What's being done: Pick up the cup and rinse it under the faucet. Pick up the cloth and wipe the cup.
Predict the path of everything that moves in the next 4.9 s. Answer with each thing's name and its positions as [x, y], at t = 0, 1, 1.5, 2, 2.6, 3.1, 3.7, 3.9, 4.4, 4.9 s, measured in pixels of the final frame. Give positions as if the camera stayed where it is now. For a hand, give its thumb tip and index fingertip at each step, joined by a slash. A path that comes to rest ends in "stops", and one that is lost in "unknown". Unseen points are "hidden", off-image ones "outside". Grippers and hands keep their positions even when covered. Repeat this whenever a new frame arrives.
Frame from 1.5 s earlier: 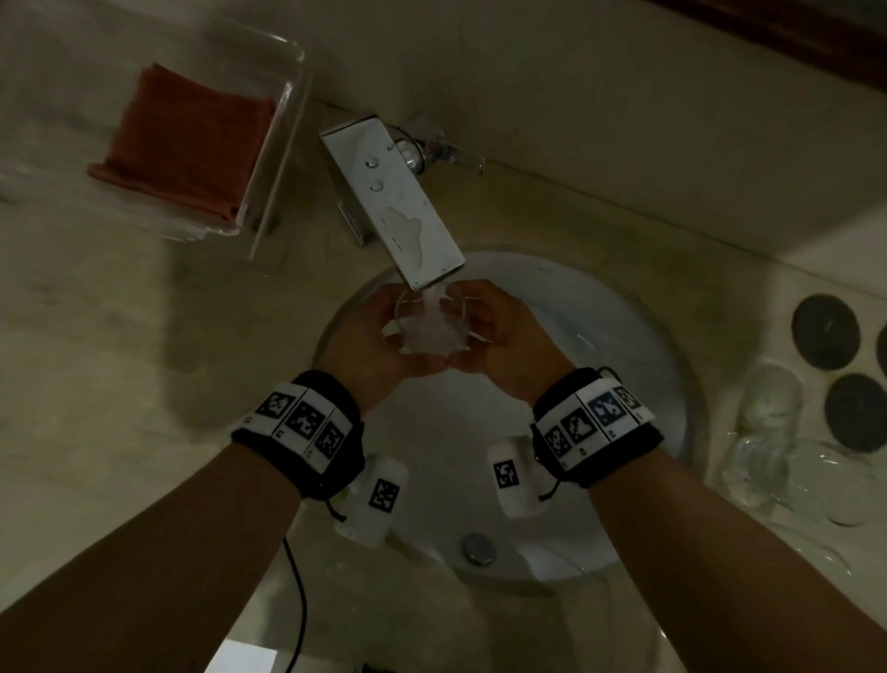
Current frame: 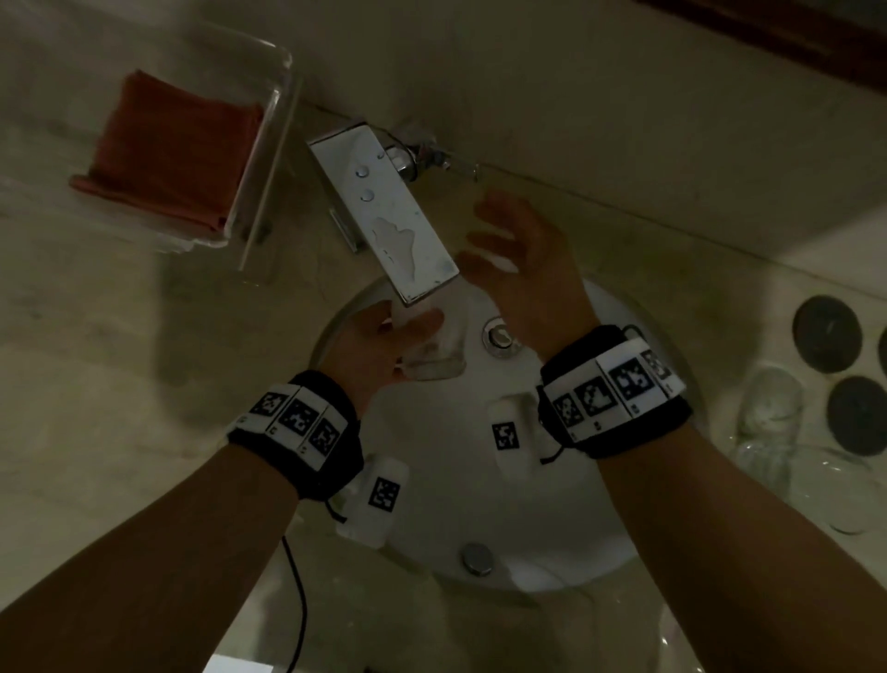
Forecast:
clear glass cup: [430, 341] [444, 394] [749, 502] outside outside [867, 627] [849, 594] stops
left hand: [443, 318]/[438, 309] [463, 341]/[444, 379] [743, 577]/[751, 440] outside outside [880, 666]/outside outside outside [487, 479]/[465, 486] [138, 180]/[157, 202]
right hand: [456, 258]/[486, 202] [463, 346]/[473, 352] [735, 585]/[817, 479] outside outside [832, 653]/outside outside outside [403, 368]/[402, 337] [130, 169]/[158, 152]

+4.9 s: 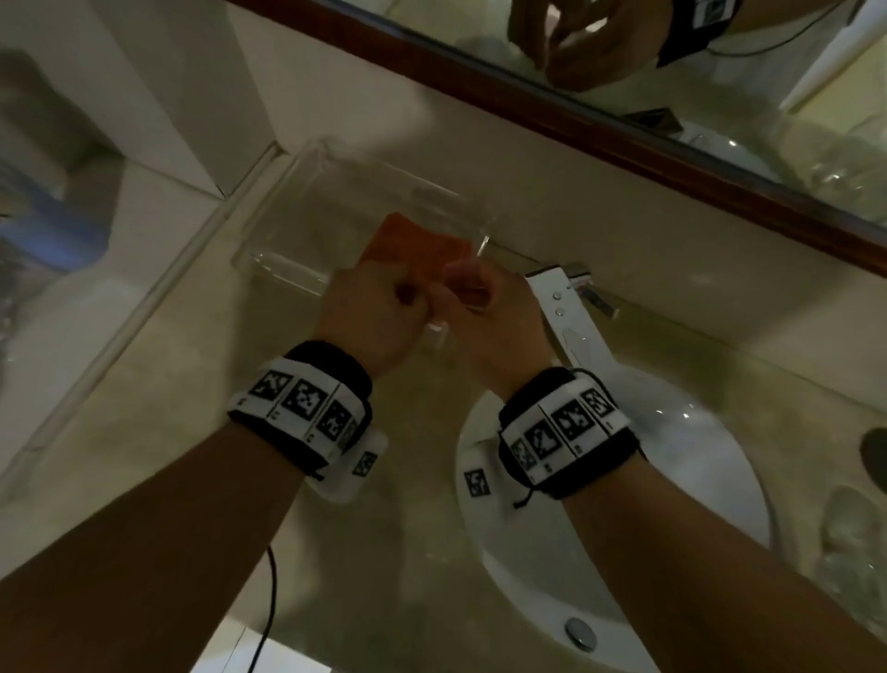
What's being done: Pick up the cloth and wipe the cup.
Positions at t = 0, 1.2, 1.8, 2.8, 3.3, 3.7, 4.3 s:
clear glass cup: [868, 548] [868, 548] hidden outside [757, 443] [715, 442] [725, 469]
orange-red cloth: [413, 250] [730, 311] [878, 571] [775, 498] [693, 450] [671, 427] [687, 454]
left hand: [431, 288]/[430, 301] [781, 337]/[848, 310] outside [831, 487]/[839, 475] [747, 423]/[764, 461] [734, 422]/[737, 439] [746, 443]/[752, 469]
right hand: [433, 283]/[440, 272] [714, 363]/[721, 347] outside outside [764, 480]/[809, 427] [739, 461]/[780, 429] [747, 525]/[806, 449]

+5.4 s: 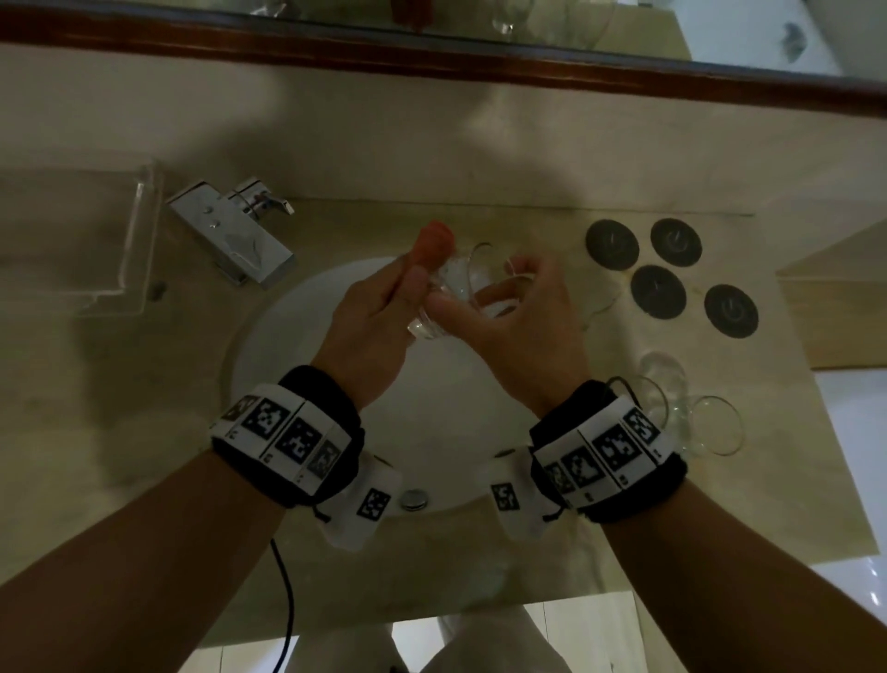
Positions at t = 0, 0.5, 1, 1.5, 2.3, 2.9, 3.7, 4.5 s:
clear glass cup: [462, 289] [482, 252] [491, 240] [493, 237] [501, 237] [493, 236] [518, 229] [522, 234]
orange-red cloth: [430, 254] [420, 266] [443, 263] [446, 263] [451, 266] [449, 269] [471, 262] [475, 264]
left hand: [429, 254]/[459, 256] [397, 292]/[435, 246] [450, 271]/[445, 209] [462, 267]/[446, 218] [469, 266]/[452, 222] [465, 272]/[441, 220] [489, 265]/[472, 206] [489, 261]/[474, 212]
right hand: [428, 293]/[503, 261] [448, 272]/[513, 203] [492, 249]/[512, 208] [508, 222]/[514, 210] [488, 225]/[513, 206] [520, 195]/[507, 195] [560, 216]/[546, 211] [530, 201]/[527, 203]

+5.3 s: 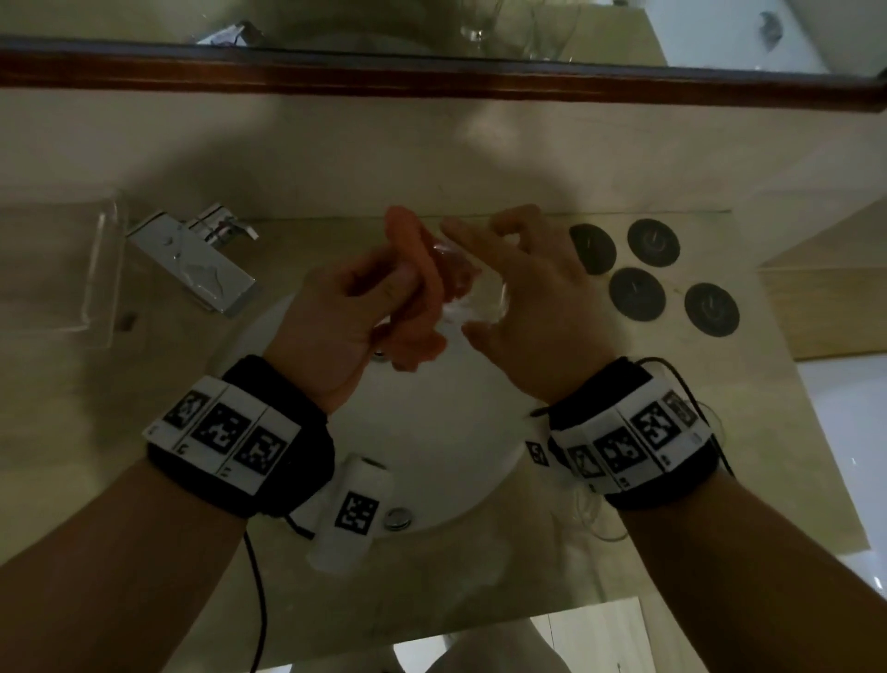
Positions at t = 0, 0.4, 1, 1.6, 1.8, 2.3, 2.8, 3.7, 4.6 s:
clear glass cup: [464, 278] [468, 280] [439, 293] [427, 297] [435, 293] [445, 286] [447, 282] [556, 255] [617, 234]
orange-red cloth: [416, 287] [409, 298] [409, 311] [399, 316] [400, 313] [408, 304] [410, 301] [448, 276] [583, 250]
left hand: [413, 261]/[434, 259] [410, 278]/[433, 284] [396, 280]/[415, 286] [388, 285]/[411, 294] [384, 278]/[414, 292] [387, 268]/[417, 283] [391, 261]/[430, 280] [434, 236]/[470, 256] [549, 243]/[613, 258]
right hand: [465, 321]/[451, 229] [429, 292]/[470, 206] [458, 254]/[453, 278] [446, 280]/[448, 277] [440, 335]/[447, 271] [450, 331]/[457, 268] [452, 329]/[456, 262] [546, 293]/[581, 232] [612, 240]/[623, 194]

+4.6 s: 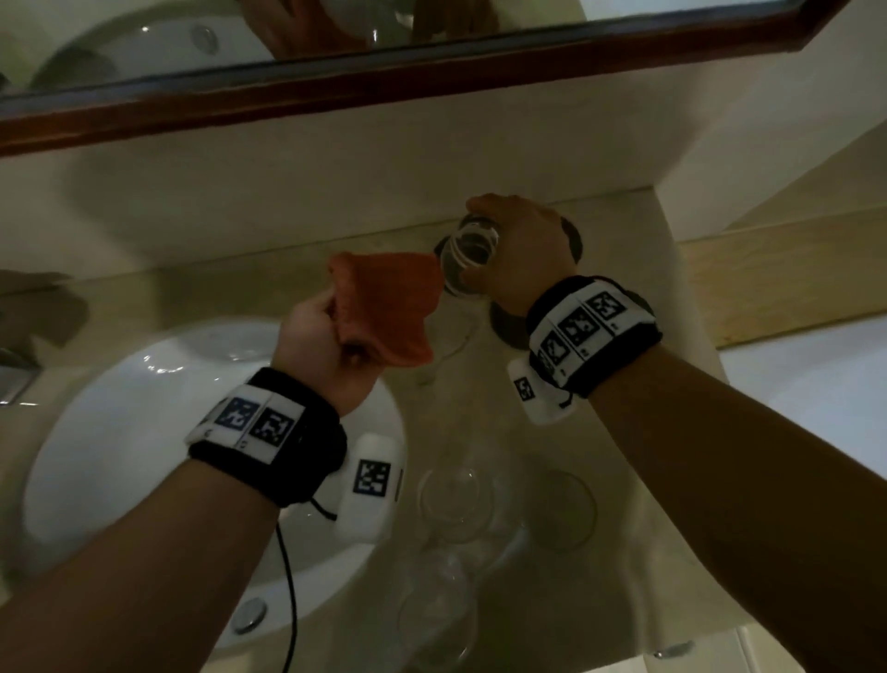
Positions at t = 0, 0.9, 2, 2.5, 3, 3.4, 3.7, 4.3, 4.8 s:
clear glass cup: [455, 493] [455, 493] [50, 532] [23, 507] [46, 470] outside [16, 445] [28, 414] outside
orange-red cloth: [385, 305] [342, 367] [108, 495] [84, 498] [49, 495] [30, 494] [12, 471] outside outside
left hand: [356, 294]/[408, 321] [324, 342]/[355, 377] [90, 457]/[120, 449] [63, 463]/[85, 465] [28, 453]/[39, 467] [34, 449]/[17, 494] [10, 446]/outside outside/[31, 384] outside/[10, 420]
right hand: [458, 268]/[473, 203] [441, 483]/[413, 394] [38, 589]/[32, 460] [17, 547]/outside [35, 515]/[11, 414] outside outside/[32, 365] outside/[73, 334] outside/[22, 311]

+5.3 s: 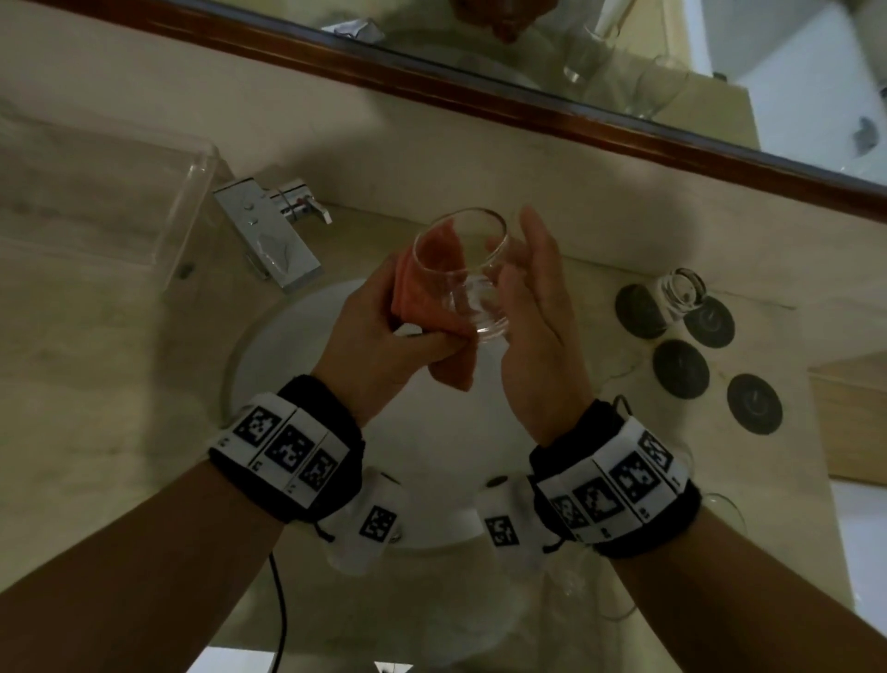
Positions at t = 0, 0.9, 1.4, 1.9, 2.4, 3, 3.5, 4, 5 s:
clear glass cup: [464, 269] [473, 261] [474, 262] [472, 267] [482, 290] [469, 297] [482, 309] [500, 303] [479, 320]
orange-red cloth: [432, 305] [437, 294] [442, 297] [431, 301] [452, 329] [442, 339] [451, 349] [416, 324] [439, 333]
left hand: [471, 334]/[447, 262] [475, 319]/[450, 245] [474, 319]/[447, 233] [471, 323]/[446, 240] [488, 357]/[462, 263] [479, 367]/[454, 280] [487, 386]/[469, 295] [397, 297]/[421, 281] [453, 313]/[458, 309]
right hand: [511, 261]/[522, 211] [450, 276]/[494, 229] [459, 261]/[496, 229] [444, 287]/[496, 234] [484, 285]/[508, 257] [469, 299]/[488, 253] [530, 281]/[491, 271] [487, 303]/[509, 257] [497, 298]/[499, 307]

